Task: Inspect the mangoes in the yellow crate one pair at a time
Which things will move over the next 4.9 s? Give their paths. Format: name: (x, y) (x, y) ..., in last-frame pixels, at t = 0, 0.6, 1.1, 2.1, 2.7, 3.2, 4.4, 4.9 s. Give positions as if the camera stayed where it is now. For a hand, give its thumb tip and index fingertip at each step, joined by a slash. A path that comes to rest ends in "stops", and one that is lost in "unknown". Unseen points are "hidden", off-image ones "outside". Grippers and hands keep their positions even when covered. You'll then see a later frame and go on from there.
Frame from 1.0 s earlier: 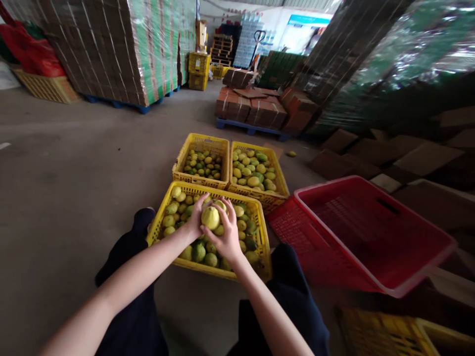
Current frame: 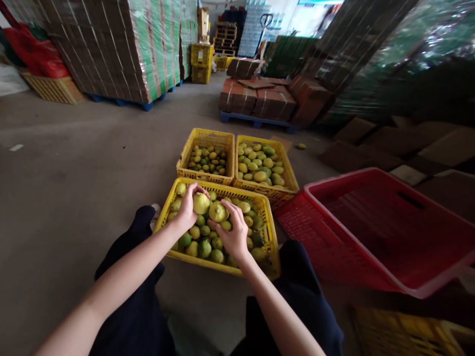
yellow oval mango: (217, 212) (223, 210) (228, 210) (240, 225) (240, 213) (239, 215) (245, 216) (244, 229)
small yellow mango: (200, 203) (208, 197) (210, 201) (213, 216) (212, 201) (205, 203) hidden hidden
left hand: (197, 180)/(200, 192) (206, 183)/(207, 186) (209, 190)/(216, 193) (222, 198)/(219, 208) (210, 189)/(212, 192) (200, 192)/(205, 190) (200, 216)/(206, 222) (172, 242)/(173, 236)
right hand: (212, 217)/(219, 202) (229, 206)/(228, 208) (235, 201)/(227, 206) (250, 203)/(236, 215) (246, 200)/(244, 204) (244, 207)/(238, 205) (250, 206)/(244, 209) unknown

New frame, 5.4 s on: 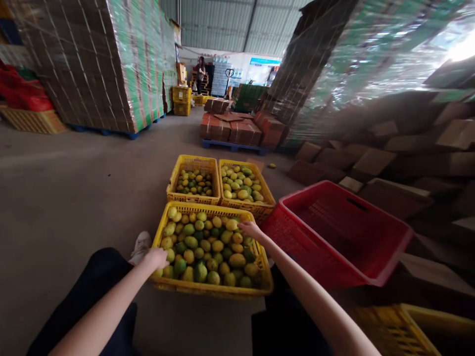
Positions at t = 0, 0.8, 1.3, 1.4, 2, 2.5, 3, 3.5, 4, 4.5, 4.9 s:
large yellow mango: hidden hidden (192, 239) (188, 242) (178, 229) (181, 222) (191, 219) (191, 227) (194, 228) (195, 227) (202, 226)
small green mango: hidden hidden hidden hidden hidden (215, 217) (223, 223) (216, 227) (212, 232) (216, 228) (220, 229)
left hand: (169, 261)/(167, 259) (192, 253)/(188, 251) (184, 230)/(194, 228) (179, 232)/(189, 230) (170, 220)/(178, 219) (175, 204)/(185, 209) (185, 208)/(194, 207) (185, 213)/(197, 211) (187, 210)/(195, 216) (186, 207)/(200, 207) (200, 214)/(206, 216)
right hand: (235, 225)/(242, 228) (229, 230)/(229, 223) (200, 216)/(203, 226) (207, 216)/(208, 226) (211, 230)/(216, 232) (210, 217)/(214, 221) (218, 226)/(221, 223) (212, 235)/(216, 222) (207, 241)/(214, 226) (211, 234)/(215, 219) (223, 217)/(217, 232)

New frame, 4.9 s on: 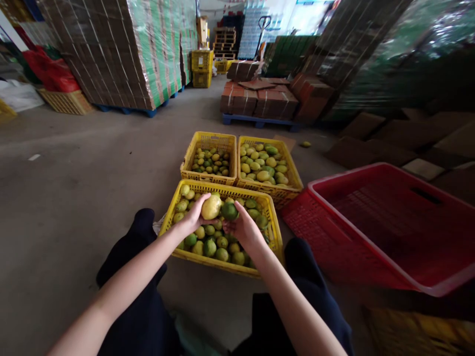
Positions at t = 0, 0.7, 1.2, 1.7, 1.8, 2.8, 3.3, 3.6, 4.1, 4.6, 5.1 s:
large yellow mango: (211, 207) (212, 197) (213, 209) (218, 216) (221, 217) (220, 214) (220, 215) (220, 214) (226, 215) (234, 215) (236, 214)
small green mango: (229, 211) (236, 201) (233, 207) (230, 206) (228, 207) (204, 205) (204, 206) (203, 202) (211, 205) (211, 202) (208, 203)
left hand: (209, 195)/(215, 197) (225, 205)/(216, 187) (217, 190)/(222, 198) (218, 201)/(224, 201) (221, 200)/(227, 200) (203, 186)/(208, 196) (202, 188)/(207, 200) (202, 186)/(205, 193) (208, 196)/(214, 195) (207, 194)/(211, 192) (208, 193)/(213, 197)
right hand: (233, 198)/(225, 214) (230, 204)/(237, 195) (234, 202)/(232, 200) (226, 204)/(228, 198) (219, 210)/(225, 197) (212, 220)/(219, 202) (214, 220)/(219, 204) (210, 220)/(221, 205) (231, 199)/(226, 207) (237, 200)/(235, 203) (242, 200)/(236, 203)

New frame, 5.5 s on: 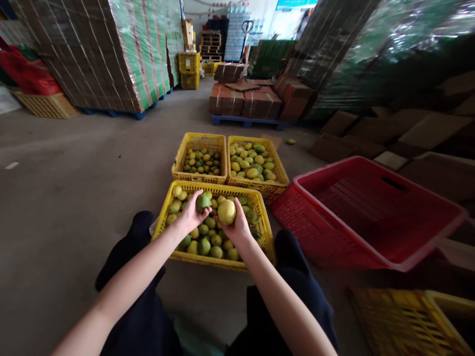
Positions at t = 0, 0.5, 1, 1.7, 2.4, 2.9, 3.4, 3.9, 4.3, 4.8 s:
large yellow mango: (226, 212) (230, 214) (230, 216) (226, 215) (225, 214) (213, 212) (213, 211) (224, 212) (220, 208) (221, 210)
small green mango: (203, 202) (201, 202) (200, 202) (195, 197) (184, 201) (173, 201) (190, 200) (187, 200) (192, 201) (190, 206)
left hand: (201, 192)/(209, 196) (200, 194)/(210, 195) (199, 196)/(207, 193) (194, 188)/(198, 189) (184, 195)/(189, 194) (170, 193)/(174, 196) (184, 191)/(193, 192) (182, 190)/(185, 195) (186, 192)/(194, 192) (186, 198)/(192, 196)
right hand: (232, 198)/(226, 201) (233, 201)/(229, 204) (235, 204)/(229, 203) (229, 206)/(223, 205) (228, 207)/(227, 206) (211, 206)/(206, 203) (215, 202)/(211, 201) (226, 203)/(224, 203) (222, 201)/(220, 198) (222, 200)/(221, 198)

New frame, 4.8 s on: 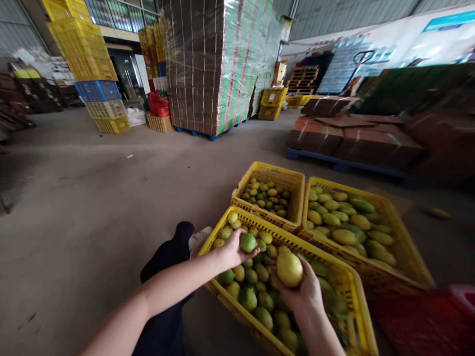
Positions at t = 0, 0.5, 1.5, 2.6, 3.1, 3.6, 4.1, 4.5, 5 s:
large yellow mango: (289, 268) (297, 277) (322, 311) (336, 214) hidden hidden hidden hidden hidden
small green mango: (248, 242) (254, 240) (274, 195) hidden hidden hidden hidden hidden hidden
ridged yellow-green mango: hidden hidden hidden hidden hidden hidden hidden (299, 282) (370, 323)
left hand: (245, 231)/(253, 233) (254, 231)/(265, 232) (244, 212)/(250, 213) (238, 263)/(234, 257) (237, 274)/(235, 268) (242, 267)/(231, 254) (254, 266)/(238, 252) (302, 282)/(297, 271) (241, 263)/(244, 262)
right hand: (292, 255)/(289, 252) (301, 267)/(297, 257) (325, 290)/(319, 292) unknown

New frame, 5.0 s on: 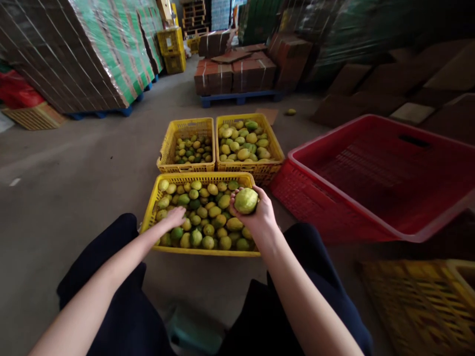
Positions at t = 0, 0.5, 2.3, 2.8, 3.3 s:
ridged yellow-green mango: (246, 201) (248, 196) (177, 206) (193, 196) (185, 208)
left hand: (184, 216)/(188, 213) (203, 213)/(201, 208) (166, 186)/(174, 197) (182, 192)/(182, 192) (180, 193)/(181, 193)

